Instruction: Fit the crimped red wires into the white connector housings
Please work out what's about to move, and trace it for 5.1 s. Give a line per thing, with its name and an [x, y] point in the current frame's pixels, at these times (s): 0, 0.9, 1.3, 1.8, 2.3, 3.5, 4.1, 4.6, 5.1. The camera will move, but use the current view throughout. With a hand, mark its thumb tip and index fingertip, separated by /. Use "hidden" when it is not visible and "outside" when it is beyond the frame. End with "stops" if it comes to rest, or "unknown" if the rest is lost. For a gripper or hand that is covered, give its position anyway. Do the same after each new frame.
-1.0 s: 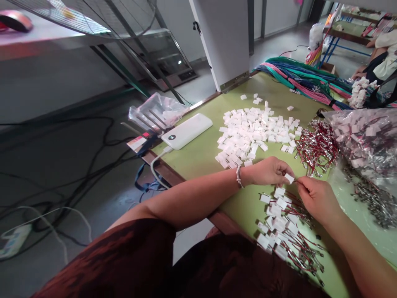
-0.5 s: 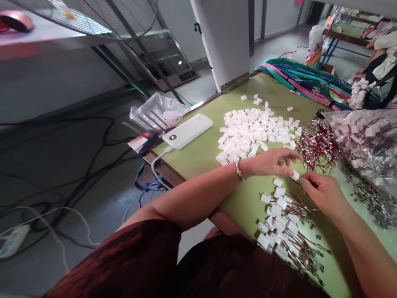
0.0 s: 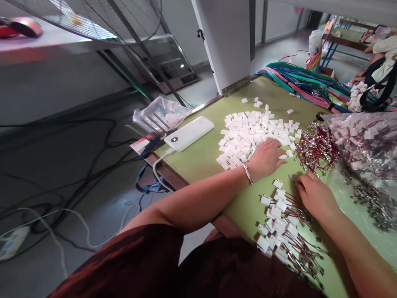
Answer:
white connector housing: [283, 156] [291, 169] [294, 176] [291, 181] [287, 196] hidden hidden hidden hidden
crimped red wire: [301, 178] [301, 174] [300, 179] [299, 185] [299, 204] hidden hidden hidden hidden
crimped red wire: hidden hidden hidden hidden hidden [333, 165] [310, 168] [312, 168] [315, 167]
left hand: [286, 160]/[284, 155] [292, 173]/[297, 170] [294, 180]/[297, 177] [291, 183]/[299, 179] [300, 207]/[303, 211] [314, 178]/[315, 179] [312, 164]/[314, 167] [307, 160]/[312, 167] [303, 174]/[315, 171]
right hand: [300, 183]/[300, 188] [305, 179]/[303, 183] [305, 181]/[303, 189] [296, 187]/[298, 197] [311, 170]/[317, 174] [344, 157]/[339, 161] [316, 170]/[312, 170] [319, 169]/[315, 170] [318, 169]/[316, 169]

